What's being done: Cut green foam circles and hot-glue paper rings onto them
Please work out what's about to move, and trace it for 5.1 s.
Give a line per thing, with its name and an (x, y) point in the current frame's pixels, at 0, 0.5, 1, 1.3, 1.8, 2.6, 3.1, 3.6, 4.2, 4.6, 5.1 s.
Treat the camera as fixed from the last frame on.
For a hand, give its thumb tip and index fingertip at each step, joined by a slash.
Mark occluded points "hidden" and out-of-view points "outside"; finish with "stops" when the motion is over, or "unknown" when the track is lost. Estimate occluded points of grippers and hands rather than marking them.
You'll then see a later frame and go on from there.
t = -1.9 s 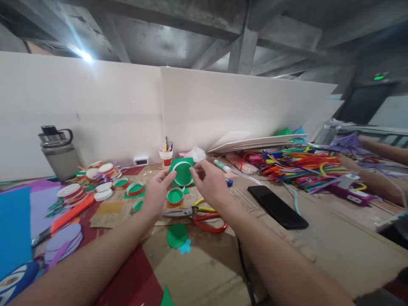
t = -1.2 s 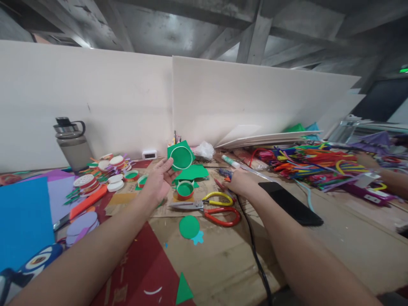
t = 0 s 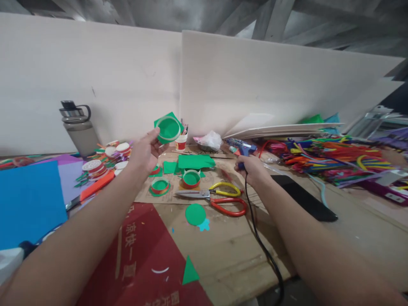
green foam piece with white paper ring: (169, 128) (172, 138) (197, 153) (201, 153) (204, 155) (206, 162) (208, 164) (209, 164) (203, 167) (199, 171) (196, 172)
blue hot glue gun: (244, 149) (237, 149) (232, 145) (233, 146) (233, 145) (234, 143) (232, 145) (233, 144) (231, 146) (225, 151) (219, 154)
left hand: (161, 130)/(161, 131) (163, 135)/(162, 136) (190, 149)/(188, 150) (199, 154)/(195, 151) (203, 164)/(198, 158) (210, 172)/(203, 163) (213, 169)/(207, 165) (210, 171)/(207, 168) (197, 160)/(199, 159) (193, 159)/(194, 160) (192, 157)/(193, 159)
right hand: (236, 162)/(241, 158) (228, 163)/(232, 157) (220, 152)/(226, 151) (217, 153)/(226, 153) (216, 155)/(226, 153) (217, 153)/(226, 153) (218, 153)/(226, 154) (217, 153)/(228, 154) (216, 153)/(225, 155) (210, 161)/(220, 159) (207, 164)/(215, 164)

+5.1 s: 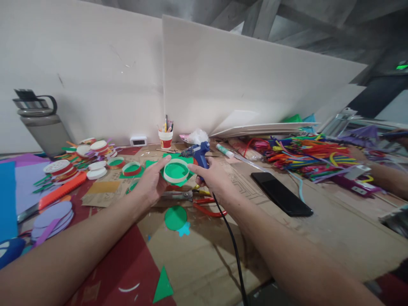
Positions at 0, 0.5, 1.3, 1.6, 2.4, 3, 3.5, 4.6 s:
green foam piece with white paper ring: (177, 172) (178, 170) (179, 171) (180, 171) (176, 170) (176, 169) (177, 168) (163, 163)
left hand: (172, 156)/(173, 158) (172, 156)/(174, 158) (173, 158)/(175, 157) (174, 157)/(176, 158) (175, 163)/(171, 161) (175, 166)/(170, 162) (176, 160)/(176, 160) (157, 153)/(161, 153)
right hand: (188, 164)/(197, 163) (190, 161)/(199, 160) (190, 161)/(199, 159) (190, 162)/(200, 158) (187, 166)/(198, 154) (187, 167)/(199, 153) (188, 165)/(199, 154) (191, 172)/(189, 158)

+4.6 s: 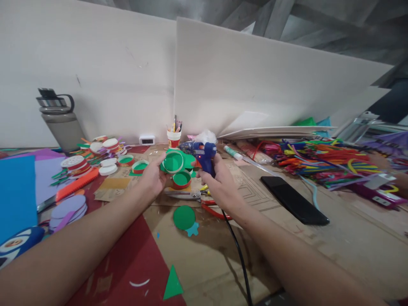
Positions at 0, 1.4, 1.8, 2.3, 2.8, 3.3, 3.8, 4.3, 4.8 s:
blue hot glue gun: (205, 154) (199, 160) (199, 160) (198, 161) (198, 161) (201, 159) stops
right hand: (201, 172)/(200, 157) (195, 172)/(193, 163) stops

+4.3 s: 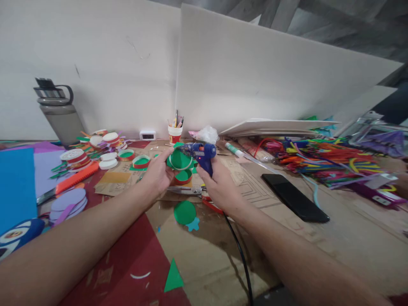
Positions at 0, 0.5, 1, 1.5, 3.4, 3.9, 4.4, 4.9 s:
green foam piece with white paper ring: (180, 158) (180, 159) (181, 158) (181, 158) (172, 154) (158, 147) (158, 151) (185, 165)
blue hot glue gun: (204, 153) (204, 154) (203, 155) (202, 156) (228, 155) (234, 156) (230, 164) (236, 167)
left hand: (175, 148)/(177, 147) (174, 147)/(176, 147) (176, 147)/(178, 147) (175, 147)/(176, 149) (169, 145)/(167, 138) (150, 141)/(148, 135) (151, 142)/(151, 136) (185, 155)/(184, 147)
right hand: (198, 165)/(197, 156) (199, 166)/(197, 157) (198, 167)/(197, 158) (199, 167)/(197, 157) (222, 151)/(218, 152) (225, 153)/(225, 153) (234, 162)/(240, 163) (202, 155)/(193, 160)

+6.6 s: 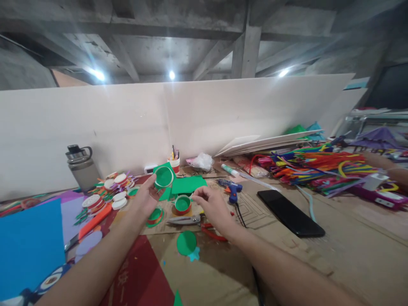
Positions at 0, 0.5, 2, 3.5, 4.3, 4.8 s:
green foam piece with white paper ring: (164, 176) (179, 187) (191, 205) (193, 210) stops
left hand: (156, 175)/(156, 174) (172, 184)/(171, 184) (183, 199)/(183, 197) (188, 206)/(185, 194) stops
right hand: (194, 196)/(194, 200) (169, 250)/(166, 252) (168, 271)/(163, 271) (191, 199)/(193, 195) stops

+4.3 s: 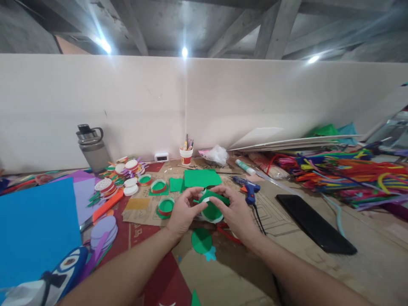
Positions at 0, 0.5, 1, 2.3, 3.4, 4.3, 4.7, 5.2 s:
left hand: (207, 202)/(203, 189) (207, 202)/(203, 189) (207, 202)/(202, 189) (207, 203)/(203, 190) (207, 203)/(204, 191) (208, 202)/(204, 192) (208, 202)/(204, 191) (208, 202)/(208, 197)

